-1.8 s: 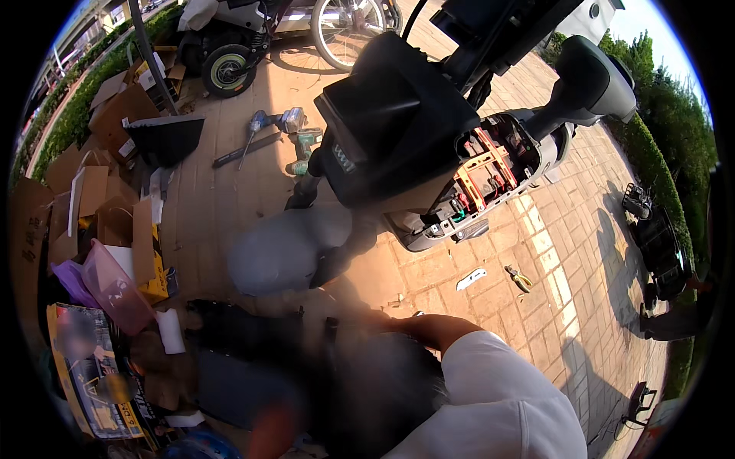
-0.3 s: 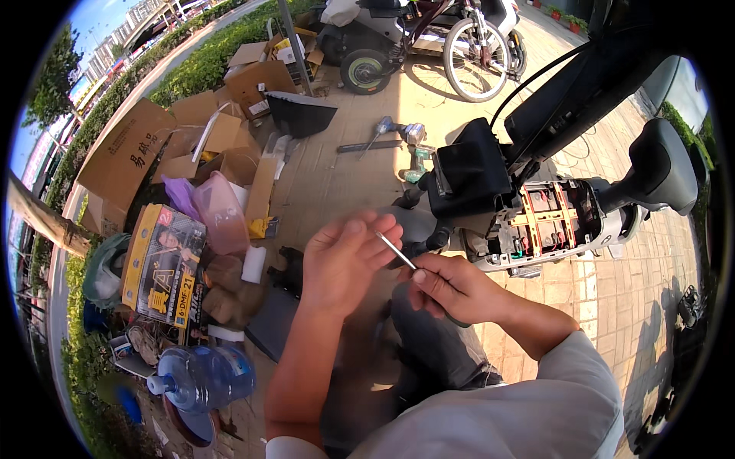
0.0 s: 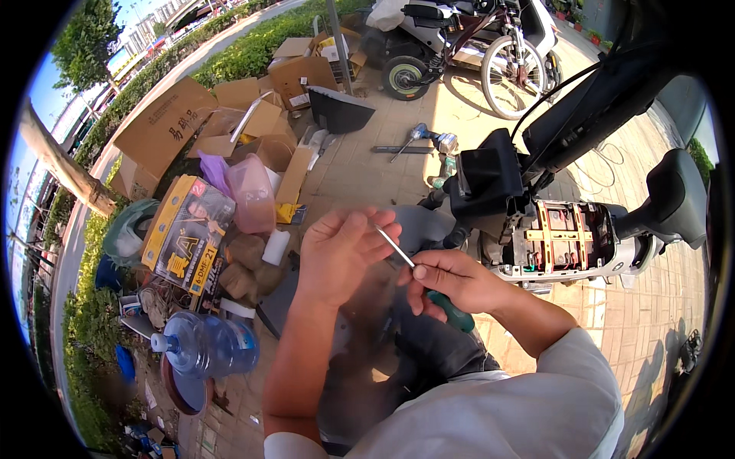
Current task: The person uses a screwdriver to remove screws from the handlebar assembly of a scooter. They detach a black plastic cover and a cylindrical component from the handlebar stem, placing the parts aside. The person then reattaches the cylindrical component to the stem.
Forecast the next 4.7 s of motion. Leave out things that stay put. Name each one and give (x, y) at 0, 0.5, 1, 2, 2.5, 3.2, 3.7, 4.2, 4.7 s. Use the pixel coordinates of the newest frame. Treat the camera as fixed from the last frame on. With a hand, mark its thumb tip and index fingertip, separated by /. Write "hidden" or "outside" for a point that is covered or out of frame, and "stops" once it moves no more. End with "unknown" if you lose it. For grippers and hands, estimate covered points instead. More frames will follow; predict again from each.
green-handled screwdriver: (423, 281) (419, 274) (430, 296) (423, 293) (430, 298) (461, 223) (489, 196) (515, 175) (516, 156)
black scooter handlebar assembly: (597, 103) (597, 103) (597, 103) (597, 103) (597, 103) (597, 103) (597, 103) (612, 117) (619, 116)
small dark screw: hidden hidden hidden (381, 248) (381, 248) (534, 173) (565, 141) (584, 139) (582, 132)
left hand: (352, 212)/(367, 209) (304, 218)/(312, 216) (296, 244)/(300, 243) (370, 242)/(381, 242) (373, 241)/(383, 244) (427, 257)/(420, 222) (447, 241)/(447, 215) (465, 215)/(459, 190) (469, 186)/(463, 168)
right hand: (416, 264)/(399, 281) (408, 275)/(407, 277) (427, 301)/(429, 309) (426, 301)/(425, 309) (439, 295)/(423, 310) (452, 237)/(438, 210) (568, 146)/(606, 132) (573, 151)/(599, 130) (575, 151)/(600, 129)

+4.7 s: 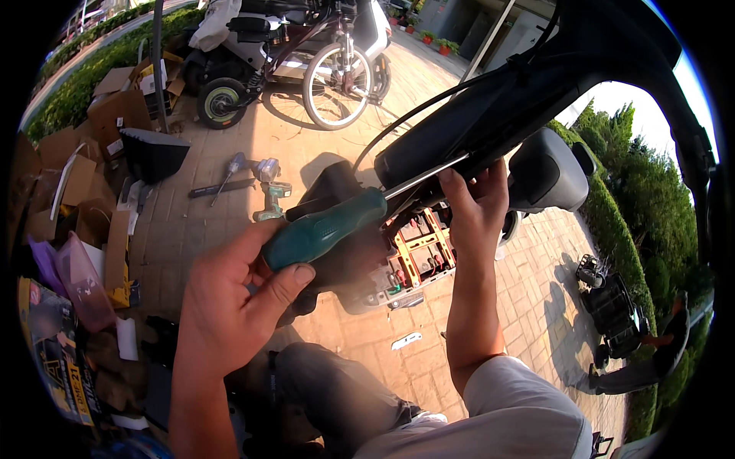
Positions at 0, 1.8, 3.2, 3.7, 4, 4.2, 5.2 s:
green-handled screwdriver: (370, 203) (377, 135) (432, 170) (434, 178) (440, 165) (458, 171) (460, 174)
black scooter handlebar assembly: (488, 115) (460, 103) (484, 105) stops
small dark screw: (470, 155) (486, 155) (510, 156) (511, 157) hidden hidden hidden
left hand: (309, 269)/(292, 236) (293, 95)/(297, 128) (378, 213)/(362, 151) (376, 228)/(372, 160) (395, 201)/(382, 133) (421, 215)/(400, 143) (415, 225)/(407, 160)
right hand: (444, 170)/(472, 136) (693, 221)/(689, 194) (476, 182)/(478, 143) (433, 175)/(443, 134) stops

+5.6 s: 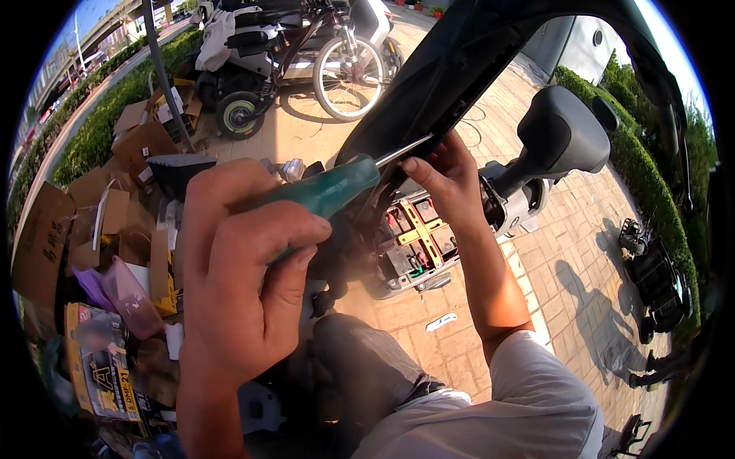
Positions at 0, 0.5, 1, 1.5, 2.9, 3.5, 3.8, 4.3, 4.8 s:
green-handled screwdriver: (356, 174) (352, 167) (334, 172) (347, 170) (331, 166) (348, 164) (330, 171) (354, 155) (274, 299)
black scooter handlebar assembly: (442, 78) (431, 83) (428, 77) (428, 79) (428, 78) (428, 78) (427, 80) (428, 80) (389, 155)
left hand: (307, 238)/(304, 195) (291, 236)/(283, 186) (271, 213)/(244, 168) (276, 210)/(266, 170) (260, 218)/(248, 179) (294, 205)/(302, 151) (308, 204)/(279, 197) (340, 171)/(284, 190) (313, 187)/(281, 152)
right hand: (403, 164)/(415, 117) (399, 165)/(413, 115) (396, 165)/(409, 115) (396, 166)/(409, 115) (395, 167)/(410, 112) (394, 167)/(409, 111) (396, 168)/(409, 113) (397, 168)/(410, 113) (426, 152)/(423, 121)

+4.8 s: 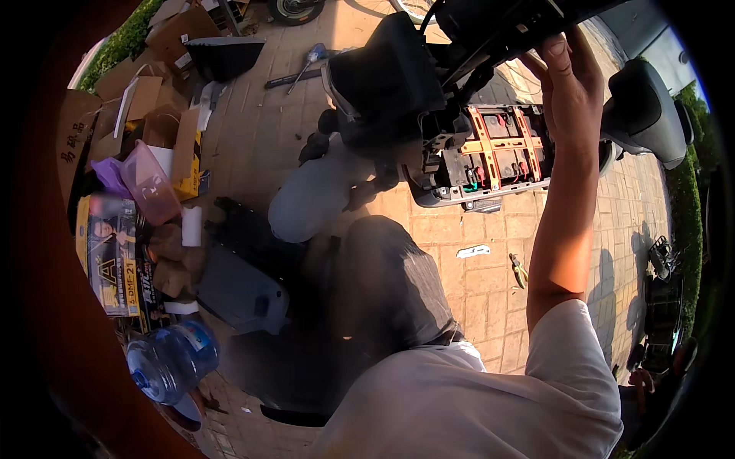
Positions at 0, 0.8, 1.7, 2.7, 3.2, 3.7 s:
green-handled screwdriver: (310, 163) (245, 269) (267, 270) (322, 266) (328, 268) (298, 255)
small dark screw: hidden (389, 262) hidden (389, 201) (390, 196) (351, 137)
left hand: outside (231, 270)/(256, 272) (271, 269)/(278, 279) (311, 280)/(324, 260) (313, 278)/(331, 270) (286, 280)/(300, 259)
right hand: (545, 38)/(537, 12) (391, 276)/(392, 273) (389, 257)/(390, 253) (399, 194)/(384, 193) (402, 193)/(383, 190) (367, 134)/(334, 125)

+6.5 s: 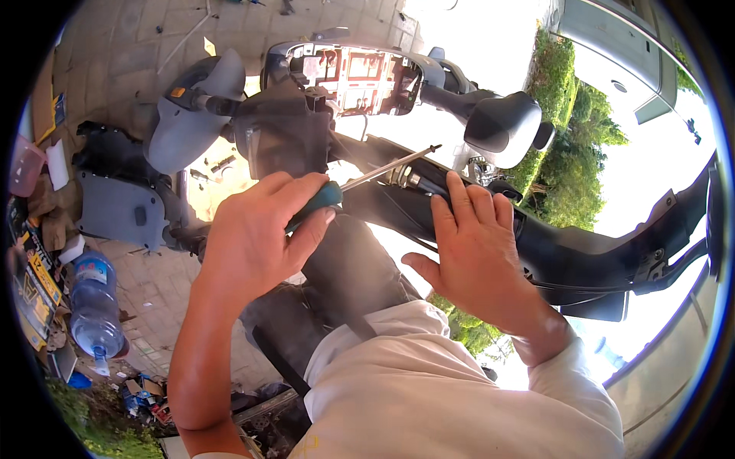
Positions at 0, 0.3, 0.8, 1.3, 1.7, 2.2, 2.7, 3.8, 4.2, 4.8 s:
green-handled screwdriver: (335, 192) (350, 191) (459, 231) (485, 271) (499, 265) (494, 264) (495, 269) (436, 297) (433, 295) (444, 282)
small dark screw: (435, 147) (451, 148) (564, 157) (611, 213) (630, 201) (628, 204) (631, 213) (479, 181) (466, 188) (496, 174)
left hand: (324, 216)/(321, 186) (339, 216)/(337, 186) (420, 276)/(440, 219) (419, 233)/(451, 176) (418, 238)/(445, 189) (427, 239)/(447, 189) (430, 241)/(448, 181) (414, 215)/(433, 165) (409, 214)/(436, 182) (422, 198)/(428, 177)
right hand: (417, 253)/(445, 202) (419, 251)/(441, 204) (441, 261)/(436, 212) (461, 297)/(456, 256) (477, 295)/(466, 247) (466, 294)/(458, 248) (464, 298)/(458, 253) (438, 318)/(411, 314) (436, 314)/(406, 316) (442, 307)/(413, 294)

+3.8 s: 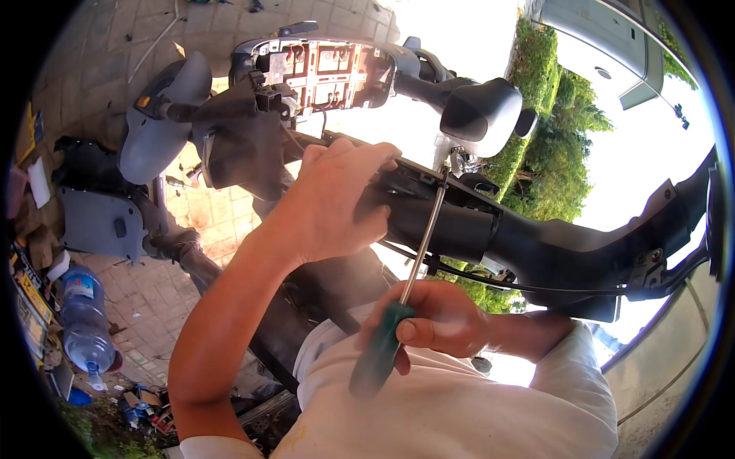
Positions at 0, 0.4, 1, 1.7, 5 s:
green-handled screwdriver: (402, 305) (398, 304) (409, 289) (396, 296) (324, 242)
small dark screw: (446, 174) (432, 183) (466, 165) (449, 176) (384, 188)
left hand: (378, 214)/(395, 158) (373, 213)/(401, 177) (387, 195)/(392, 172) (379, 167)/(389, 153) (357, 111)/(348, 109)
right hand: (403, 329)/(376, 323) (401, 326)/(371, 325) (407, 318)/(376, 303) (387, 325)/(365, 313) (353, 217)/(315, 236)

